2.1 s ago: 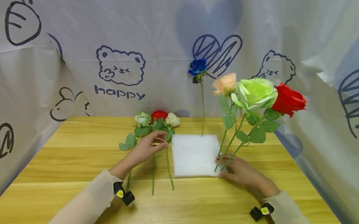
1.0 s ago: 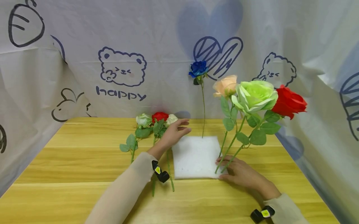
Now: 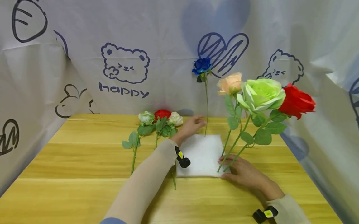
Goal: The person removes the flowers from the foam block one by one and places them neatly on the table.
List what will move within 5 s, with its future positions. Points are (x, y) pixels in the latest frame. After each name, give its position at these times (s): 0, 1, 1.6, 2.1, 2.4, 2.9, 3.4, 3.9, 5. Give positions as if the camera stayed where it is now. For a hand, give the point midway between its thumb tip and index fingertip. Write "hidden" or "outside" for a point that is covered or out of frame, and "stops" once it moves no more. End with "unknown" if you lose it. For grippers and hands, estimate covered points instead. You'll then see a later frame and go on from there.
blue rose: (207, 95) (210, 97) (211, 96) (210, 90) (203, 90) (196, 88) (193, 88) (190, 90) (176, 96)
left hand: (204, 119) (207, 126) (208, 124) (207, 121) (204, 121) (198, 118) (191, 118) (183, 120) (166, 125)

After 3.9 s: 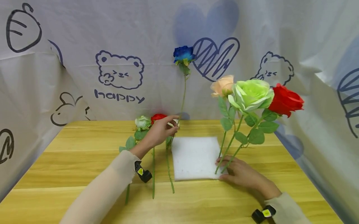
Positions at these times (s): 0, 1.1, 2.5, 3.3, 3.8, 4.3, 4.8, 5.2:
blue rose: (185, 93) (171, 100) (133, 118) (120, 136) (120, 142) (118, 145) (119, 151) (123, 155)
left hand: (179, 122) (163, 128) (130, 146) (119, 156) (118, 159) (116, 161) (116, 164) (121, 167)

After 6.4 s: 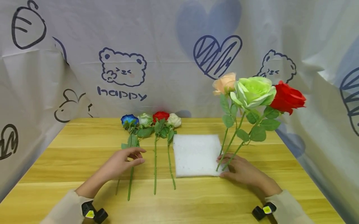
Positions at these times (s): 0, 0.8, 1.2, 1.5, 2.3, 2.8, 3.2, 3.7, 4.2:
left hand: (146, 153) (184, 155) (197, 156) (205, 156) (217, 160) stops

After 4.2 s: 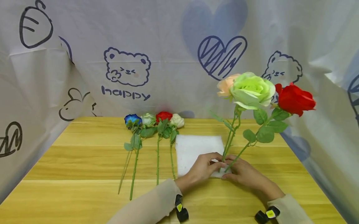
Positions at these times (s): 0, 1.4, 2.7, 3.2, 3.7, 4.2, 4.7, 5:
large pale green rose: (240, 120) (202, 101) (153, 104) (137, 117) (122, 127) (111, 139) (106, 148) (103, 155)
left hand: (222, 161) (202, 142) (154, 142) (139, 148) (124, 155) (112, 162) (105, 170) (101, 173)

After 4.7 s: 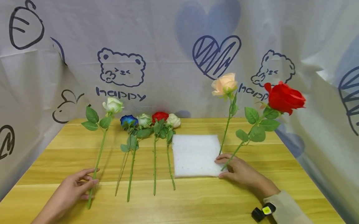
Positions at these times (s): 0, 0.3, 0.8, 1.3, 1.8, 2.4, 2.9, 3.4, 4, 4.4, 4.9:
large pale green rose: (101, 151) (99, 157) (100, 164) (103, 167) stops
left hand: (101, 172) (98, 175) (99, 180) (101, 180) (102, 179) (118, 168) (140, 162) (167, 160) (192, 158) (206, 157) (217, 155)

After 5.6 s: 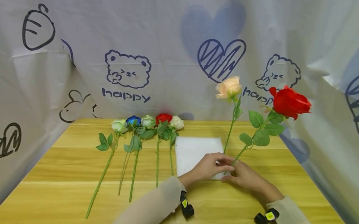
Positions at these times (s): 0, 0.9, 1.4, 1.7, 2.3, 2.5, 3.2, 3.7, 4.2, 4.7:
large red rose: (261, 127) (258, 127) (254, 125) (249, 125) (241, 123) (241, 123) (237, 122) (224, 99) (206, 102) (193, 104)
left hand: (230, 162) (229, 162) (228, 160) (228, 160) (227, 159) (227, 158) (226, 157) (224, 143) (209, 141) (195, 142)

